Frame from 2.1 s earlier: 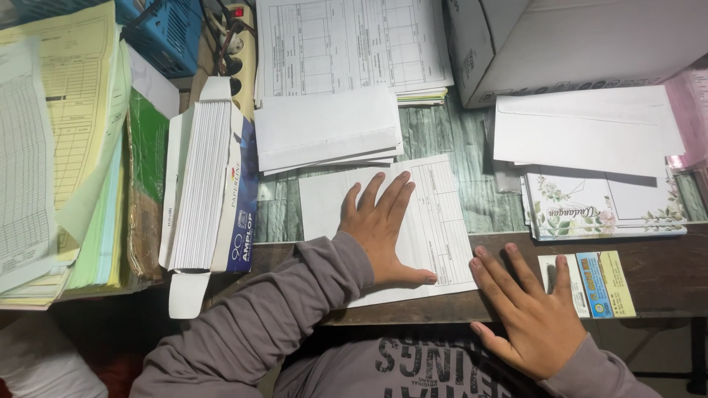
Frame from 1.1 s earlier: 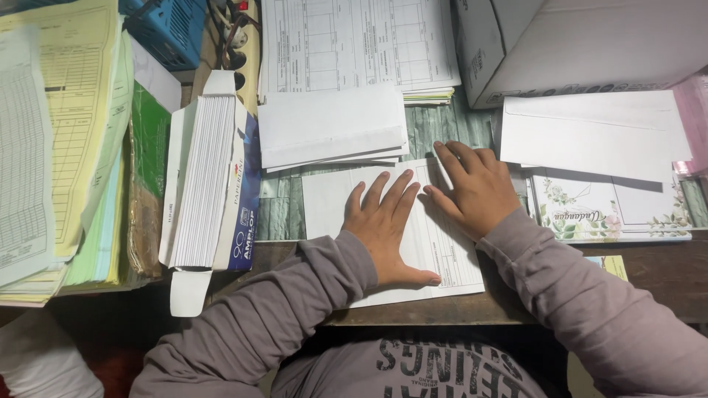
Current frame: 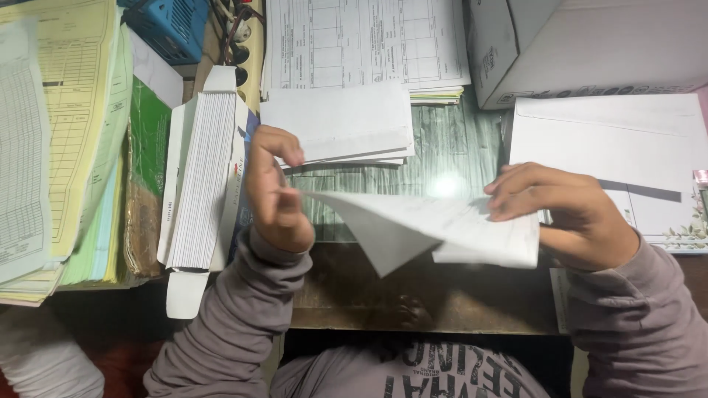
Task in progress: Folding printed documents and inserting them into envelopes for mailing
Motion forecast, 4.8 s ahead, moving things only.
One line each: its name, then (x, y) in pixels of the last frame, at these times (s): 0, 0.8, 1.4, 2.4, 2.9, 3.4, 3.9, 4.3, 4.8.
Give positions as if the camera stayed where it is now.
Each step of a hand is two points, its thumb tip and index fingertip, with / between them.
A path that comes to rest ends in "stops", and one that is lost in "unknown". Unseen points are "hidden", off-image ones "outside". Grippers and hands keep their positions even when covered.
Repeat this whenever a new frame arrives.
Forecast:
printed white paper form: (426, 224) (437, 244) (412, 240) (412, 250) (416, 248) (418, 241) (472, 181) (412, 239) (405, 247)
left hand: (282, 188)/(296, 165) (424, 285)/(445, 233) (413, 257)/(404, 195) (424, 308)/(419, 206) (426, 323)/(424, 202) (425, 319)/(425, 190) (401, 198)/(357, 163) (351, 152)/(393, 172) (386, 212)/(363, 188)
right hand: (511, 232)/(495, 218) (491, 257)/(488, 250) (453, 261)/(428, 210) (453, 246)/(450, 193) (436, 254)/(441, 172) (454, 238)/(470, 162) (536, 194)/(553, 185) (483, 256)/(476, 266) (456, 258)/(440, 234)

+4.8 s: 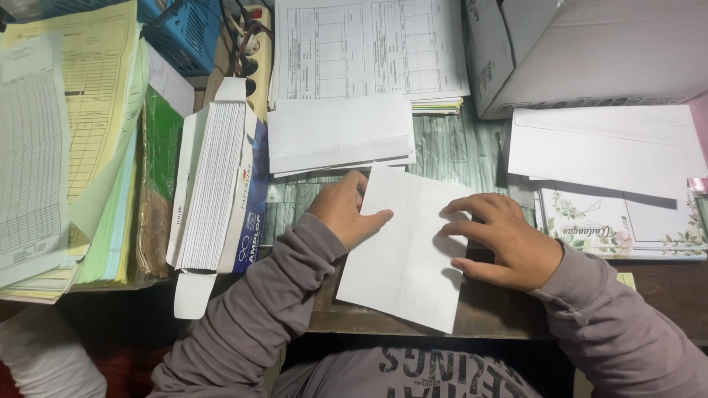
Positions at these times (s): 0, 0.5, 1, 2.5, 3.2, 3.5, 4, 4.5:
printed white paper form: (405, 248) (427, 250) (434, 249) (433, 244) (470, 271) stops
white envelope with patterned flap: (595, 151) (595, 151) (595, 151) (582, 147) (441, 208) (451, 215) (420, 200) (424, 206)
left hand: (387, 216)/(364, 192) (391, 229)/(416, 188) (419, 254)/(426, 195) (436, 262)/(450, 257) (428, 215)/(424, 230) (449, 233)/(436, 223) (420, 197)/(414, 190) (405, 194)/(400, 165)
right hand: (455, 261)/(440, 238) (447, 258)/(439, 232) (474, 227)/(462, 214) (614, 173)/(606, 166) (439, 222)/(456, 156) (447, 222)/(459, 159) (459, 211)/(458, 154) (451, 200)/(441, 166)

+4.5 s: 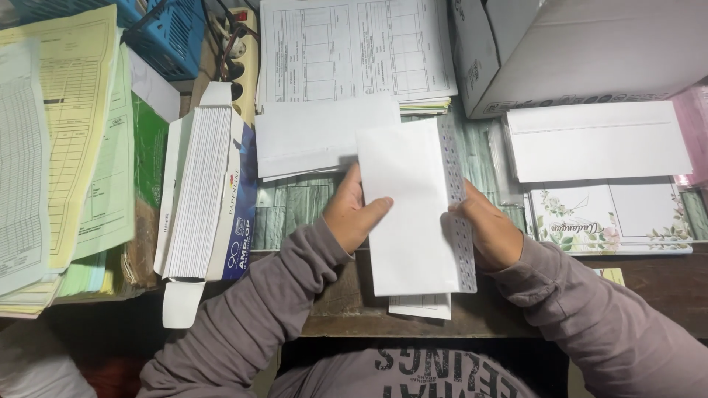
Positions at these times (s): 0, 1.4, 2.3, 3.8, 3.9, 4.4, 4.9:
white envelope with patterned flap: (413, 208) (387, 202) (402, 194) (397, 197) stops
left hand: (393, 197)/(388, 167) (414, 220)/(346, 129) (392, 206)/(342, 118) (386, 212)/(342, 122) stops
right hand: (438, 201)/(429, 167) (417, 238)/(419, 215) (436, 196)/(426, 190) (433, 201)/(422, 194) (433, 200)/(424, 193) (429, 200)/(422, 194) (427, 200)/(418, 193)

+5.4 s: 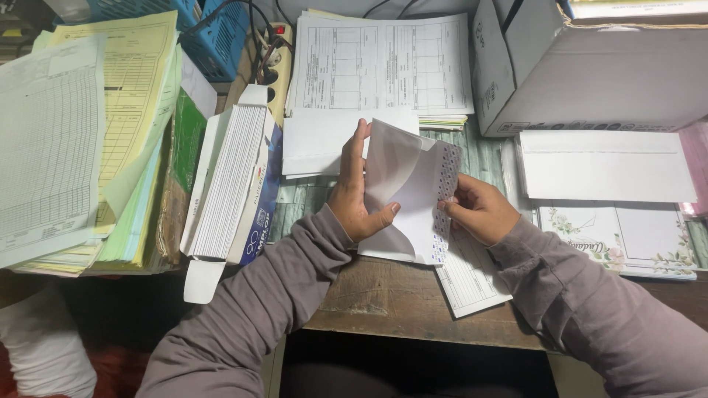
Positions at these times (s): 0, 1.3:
printed white paper form: (470, 272) (459, 249)
left hand: (398, 207)/(361, 122) (390, 196)/(345, 120)
right hand: (439, 204)/(435, 198) (433, 262)/(445, 172)

